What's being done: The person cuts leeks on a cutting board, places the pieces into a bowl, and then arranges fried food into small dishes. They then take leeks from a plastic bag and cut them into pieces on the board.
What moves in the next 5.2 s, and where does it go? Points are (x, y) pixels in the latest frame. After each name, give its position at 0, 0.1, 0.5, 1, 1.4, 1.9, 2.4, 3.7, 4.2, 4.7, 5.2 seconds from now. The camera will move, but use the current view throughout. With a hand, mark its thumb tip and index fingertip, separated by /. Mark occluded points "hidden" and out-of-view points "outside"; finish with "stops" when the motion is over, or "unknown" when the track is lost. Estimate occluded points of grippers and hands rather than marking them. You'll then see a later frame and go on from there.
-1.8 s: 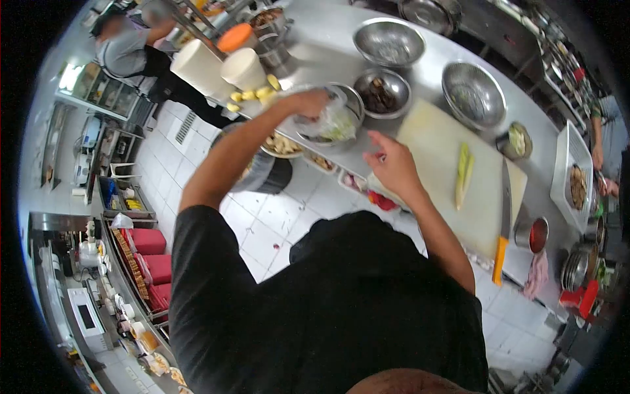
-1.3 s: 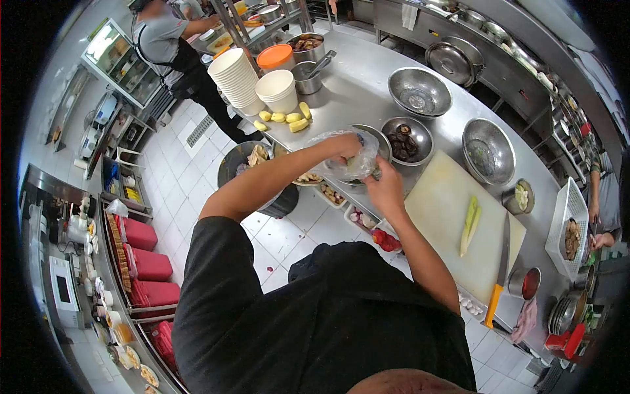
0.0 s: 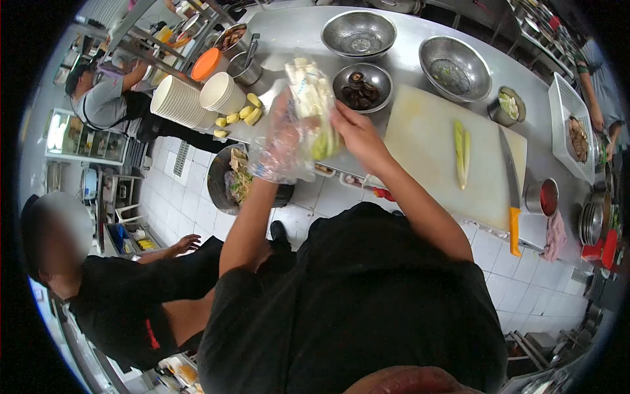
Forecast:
clear plastic bag of leeks: (303, 120) (317, 118) (411, 135) (443, 141) (426, 149) (427, 162) (438, 164) (407, 155) (394, 157) (390, 155) (400, 160)
left hand: (318, 115)/(309, 88) (342, 109)/(333, 88) (428, 102)/(430, 106) (449, 114)/(445, 110) (415, 121)/(419, 117) (426, 137)/(428, 135) (433, 135)/(437, 133) (417, 144)/(417, 139) (415, 144)/(415, 140) (406, 141)/(406, 137) (400, 138)/(401, 135)
right hand: (334, 109)/(337, 102) (351, 109)/(350, 101) (462, 159)/(459, 152) (453, 185)/(462, 172) (452, 175)/(463, 166) (467, 169)/(470, 151) (467, 178)/(473, 157) (431, 189)/(436, 174) (412, 180)/(419, 166) (417, 184)/(419, 168) (424, 188)/(425, 166)

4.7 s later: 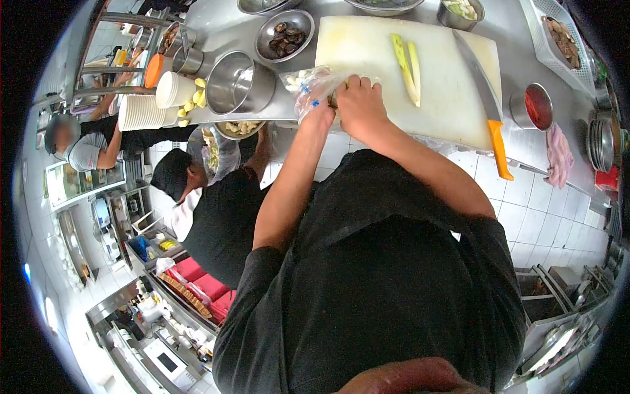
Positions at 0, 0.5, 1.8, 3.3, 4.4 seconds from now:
clear plastic bag of leeks: (312, 90) (323, 91) (324, 92) (337, 84) (276, 85)
curved white leek stalk: hidden hidden hidden (407, 78) (378, 64)
white leek stalk with green end: hidden hidden (355, 99) (406, 71) (391, 62)
left hand: (328, 70)/(331, 67) (321, 69)/(326, 66) (335, 87)/(307, 74) (367, 84)/(357, 77) (283, 117)/(285, 99)
right hand: (349, 111)/(347, 93) (353, 113)/(350, 90) (359, 99)/(359, 92) (419, 91)/(409, 79) (380, 103)/(388, 76)

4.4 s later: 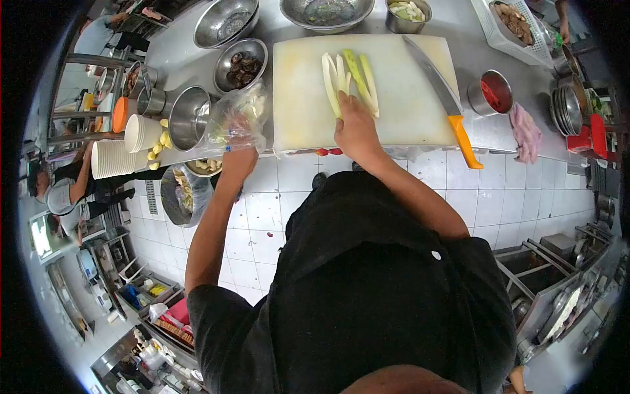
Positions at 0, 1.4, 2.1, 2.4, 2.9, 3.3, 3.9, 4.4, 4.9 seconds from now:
long knife with orange handle: (446, 99) (446, 99) (446, 99) (446, 99) (446, 99) (446, 99) (415, 80) (396, 96) (417, 96)
curved white leek stalk: (330, 85) (275, 121) (257, 114) (213, 117) (213, 117) (213, 117) (213, 117) (213, 117) (293, 97)
white leek stalk with green end: (342, 81) (297, 107) (281, 111) (281, 111) (323, 87) (331, 91) (331, 91) (331, 91) (326, 85)
peeled white outer leek layer: hidden hidden (342, 84) (324, 78) (263, 88) (197, 140) (151, 228) hidden hidden
left hand: (249, 148)/(248, 130) (319, 93)/(312, 90) (305, 90)/(297, 79) (327, 85)/(328, 75) (265, 88)/(270, 82) (191, 137)/(197, 128) (144, 225)/(145, 221) (143, 179)/(136, 172) (336, 113)/(324, 101)
right hand: (339, 120)/(343, 93) (326, 96)/(329, 84) (338, 71)/(340, 72) (328, 72)/(331, 67) (333, 113)/(343, 101) (328, 111)/(335, 103) (413, 91)/(420, 85) (403, 116)/(410, 105) (367, 111)/(371, 95)

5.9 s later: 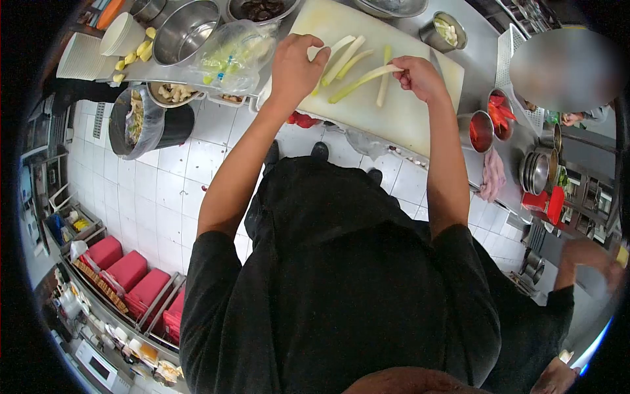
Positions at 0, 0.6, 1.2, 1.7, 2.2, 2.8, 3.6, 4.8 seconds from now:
long knife with orange handle: (439, 74) (439, 74) (439, 74) (447, 118) (444, 118) (423, 119) (417, 132) (389, 148)
long green and white leek stalk: (364, 80) (362, 62) (359, 77) (385, 84) (387, 89) (377, 84) (378, 93) (356, 89)
short pale leek stalk: (384, 77) (387, 77) (374, 100) (389, 88) (395, 98) (386, 93) (382, 100) (372, 102)
curved white leek stalk: (323, 59) (343, 47) (358, 52) (380, 73) (387, 73) (381, 66) (382, 75) (364, 70)
white leek stalk with green end: (342, 60) (354, 52) (361, 63) (382, 78) (386, 83) (383, 74) (381, 85) (361, 80)
left hand: (329, 54)/(319, 47) (353, 80)/(348, 53) (370, 56)/(354, 32) (379, 97)/(388, 67) (382, 107)/(389, 82) (376, 98)/(379, 79) (367, 101)/(383, 78) (379, 86)/(381, 81)
right hand: (395, 60)/(390, 67) (382, 87)/(394, 80) (401, 93)/(392, 90) (439, 145)/(452, 131) (435, 149)/(444, 135) (414, 150)/(423, 137) (407, 167)/(417, 154) (383, 190)/(389, 196)

